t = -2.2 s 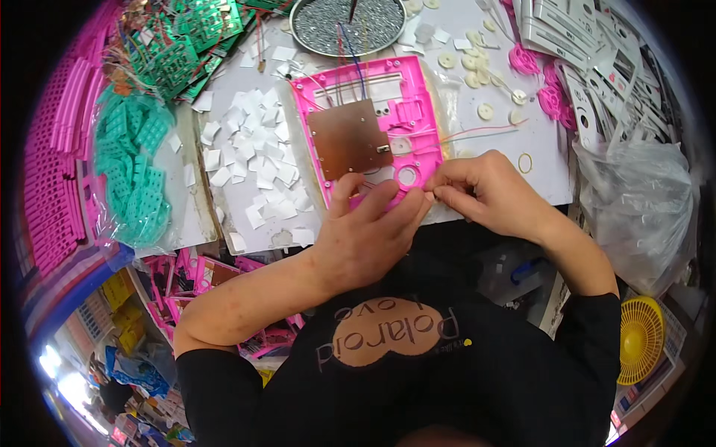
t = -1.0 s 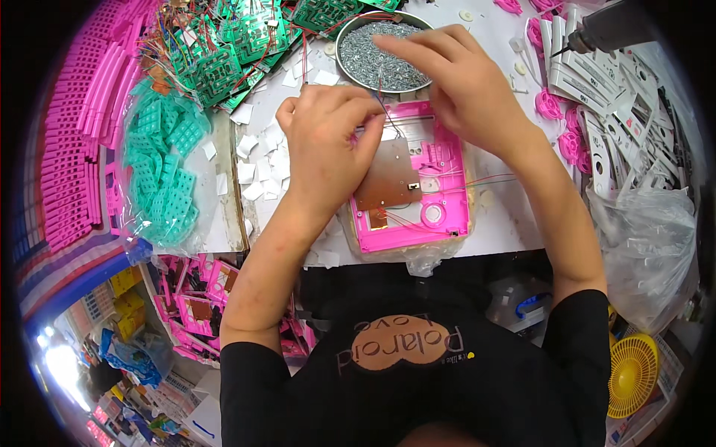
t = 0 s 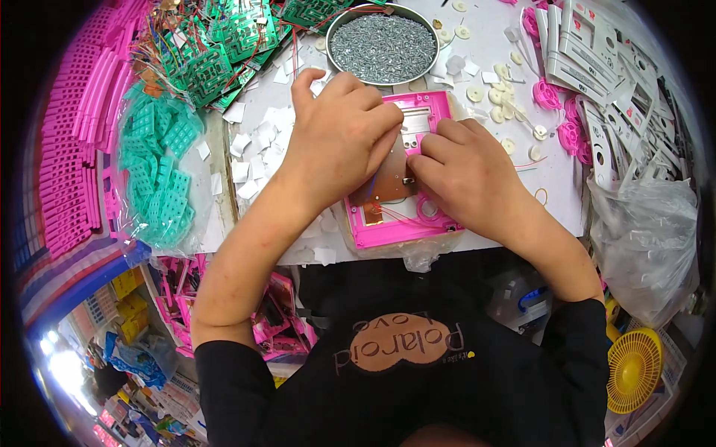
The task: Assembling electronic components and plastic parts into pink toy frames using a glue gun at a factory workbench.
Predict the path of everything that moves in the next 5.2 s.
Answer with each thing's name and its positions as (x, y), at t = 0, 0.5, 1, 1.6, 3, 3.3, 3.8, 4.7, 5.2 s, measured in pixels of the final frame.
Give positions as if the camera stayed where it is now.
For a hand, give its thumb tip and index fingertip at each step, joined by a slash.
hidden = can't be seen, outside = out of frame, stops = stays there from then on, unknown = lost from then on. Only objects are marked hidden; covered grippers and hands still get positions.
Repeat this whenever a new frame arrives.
left hand: (390, 128)/(390, 123) (408, 150)/(403, 146) (403, 139)/(398, 134) (406, 121)/(391, 118) (403, 118)/(402, 110) (368, 94)/(364, 83) (343, 113)/(336, 109) (361, 152)/(362, 142) (373, 177)/(376, 167)
right hand: (430, 182)/(431, 175) (431, 175)/(438, 170) (434, 168)/(442, 164) (421, 137)/(423, 126) (427, 164)/(413, 135) (439, 177)/(425, 156) (392, 111)/(384, 96) (434, 124)/(412, 97) outside

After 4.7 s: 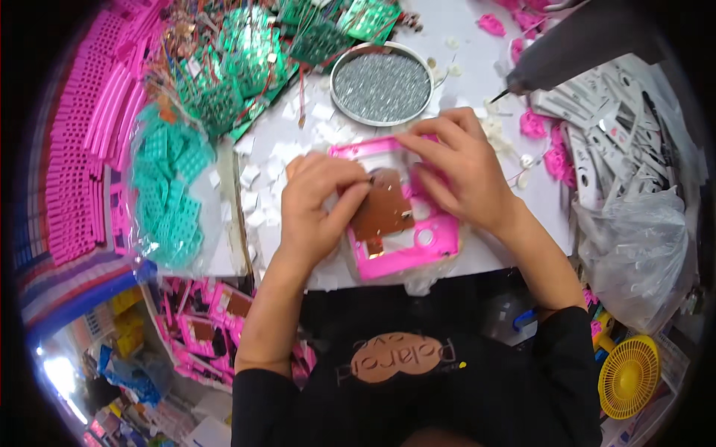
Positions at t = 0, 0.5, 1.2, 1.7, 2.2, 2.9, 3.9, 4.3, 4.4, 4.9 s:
black plastic mechanism: hidden outside (441, 192) (395, 197) (395, 196) (390, 201) (396, 202) (398, 200) stops
gray electric screwdriver: (582, 47) (582, 47) (582, 47) (582, 47) (582, 47) (582, 47) (582, 47) (562, 38) (551, 33) (516, 22)
left hand: (363, 187)/(364, 179) (373, 209)/(376, 200) (347, 178)/(346, 172) (363, 191)/(363, 182) (365, 193)/(371, 181) (372, 199)/(370, 193) (382, 192)/(372, 186) (383, 185)/(376, 177) (384, 145)/(376, 139) (395, 75)/(375, 74)
right hand: (428, 161)/(409, 137) outside (440, 209)/(437, 181) (422, 216)/(410, 177) (412, 213)/(397, 183) (418, 229)/(406, 203) (426, 215)/(415, 198) (426, 211)/(407, 187) (452, 177)/(440, 137) outside

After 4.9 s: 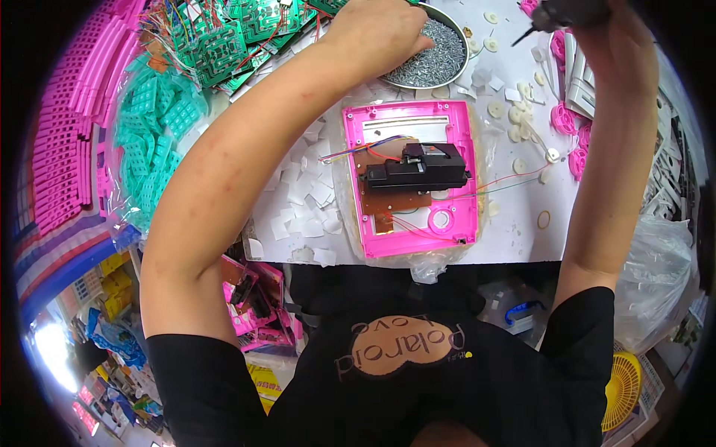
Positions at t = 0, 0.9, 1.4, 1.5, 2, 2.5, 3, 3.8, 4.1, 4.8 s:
black plastic mechanism: (417, 170) (434, 167) (420, 170) (419, 167) (419, 174) (422, 173) (421, 170) (410, 121) (406, 122) (414, 120)
gray electric screwdriver: (576, 11) (626, 201) (610, 176) (602, 175) (574, 199) (574, 243) hidden hidden hidden (587, 14)
left hand: (423, 38)/(400, 34) (424, 184)/(424, 177) (398, 198)/(389, 154) (394, 193)/(390, 151) (402, 201)/(402, 153) (406, 198)/(396, 165) (408, 206)/(388, 141) (402, 191)/(391, 128) (387, 174)/(382, 131) (411, 46)/(396, 46)

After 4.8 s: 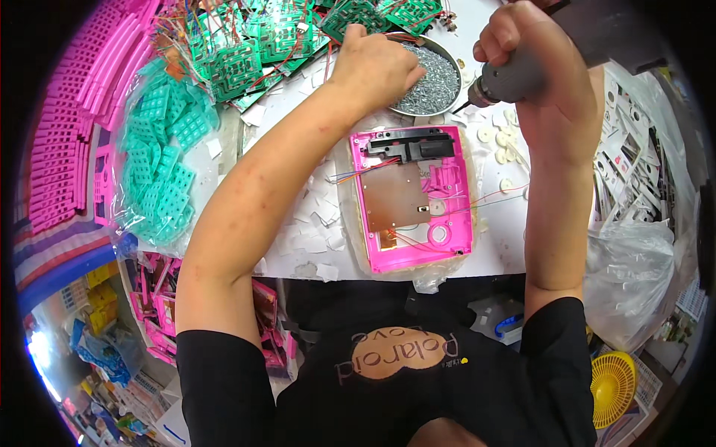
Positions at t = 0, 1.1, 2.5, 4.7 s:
black plastic mechanism: (411, 145) (420, 148) hidden (235, 311)
gray electric screwdriver: (571, 50) (598, 119) (611, 124) hidden
left hand: (411, 76)/(397, 76) (427, 164)/(429, 133) (445, 152)/(433, 140) (149, 296)/(125, 298)
right hand: (532, 13)/outside (573, 112)/(554, 72) (615, 122)/(590, 81) (607, 65)/(616, 54)

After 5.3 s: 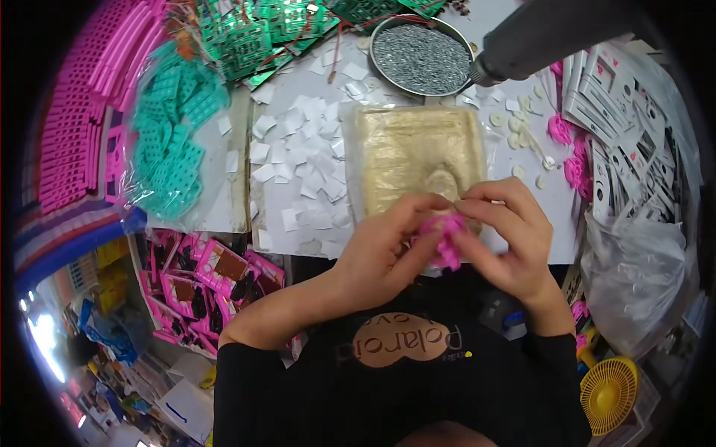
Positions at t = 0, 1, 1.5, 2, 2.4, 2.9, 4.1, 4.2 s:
pink plastic wheel: (445, 237) (448, 187) (448, 187) (434, 185) (443, 188) stops
empty pink toy frame: (119, 163) (119, 163) (131, 157) (95, 165) (67, 169) (376, 153) (397, 150) (395, 148)
white printed faceplate: hidden hidden hidden (594, 87) (594, 87) (594, 87) (360, 195) (357, 193)
left hand: (439, 239)/(443, 202) (224, 98)/(224, 90) (140, 153)/(118, 146) (106, 158)/(74, 159) (101, 130)/(44, 141) (329, 140)/(342, 125) (334, 204)/(276, 116) (331, 205)/(276, 118)
right hand: (462, 228)/(463, 205) (462, 175)/(467, 172) (461, 177)/(467, 173) (447, 176)/(449, 164) (428, 228)/(439, 146) (607, 82)/(634, 86) (454, 193)/(444, 129) (453, 193)/(443, 131)

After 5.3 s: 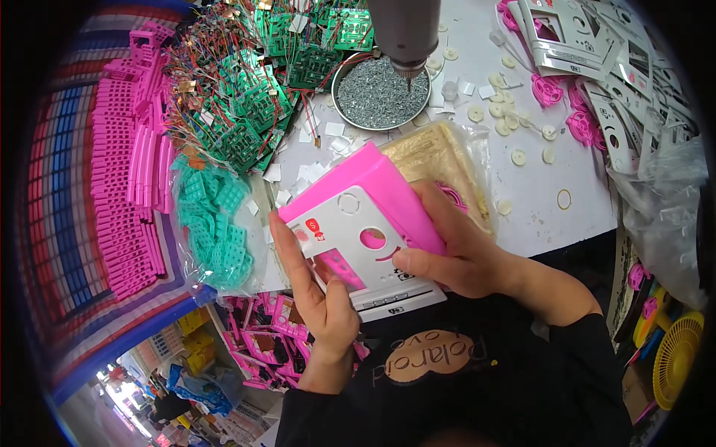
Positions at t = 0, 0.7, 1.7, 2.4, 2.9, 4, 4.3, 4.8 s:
empty pink toy frame: (364, 218) (340, 231) (341, 257) (336, 237) (334, 220) (336, 177) (345, 178) (341, 169)
white printed faceplate: (364, 255) (341, 263) (341, 290) (335, 263) (336, 238) (341, 186) (349, 189) (336, 182)
left hand: (336, 279)/(278, 221) (312, 290)/(251, 238) (329, 302)/(272, 266) (286, 270)/(253, 243) (263, 246)/(261, 219) (293, 234)/(306, 206) (274, 233)/(305, 204) (270, 233)/(293, 199)
right hand: (395, 262)/(387, 205) (377, 278)/(356, 213) (376, 300)/(356, 243) (385, 289)/(361, 228) (419, 281)/(395, 241) (421, 249)/(407, 199) (421, 244)/(407, 208) (422, 241)/(407, 203)

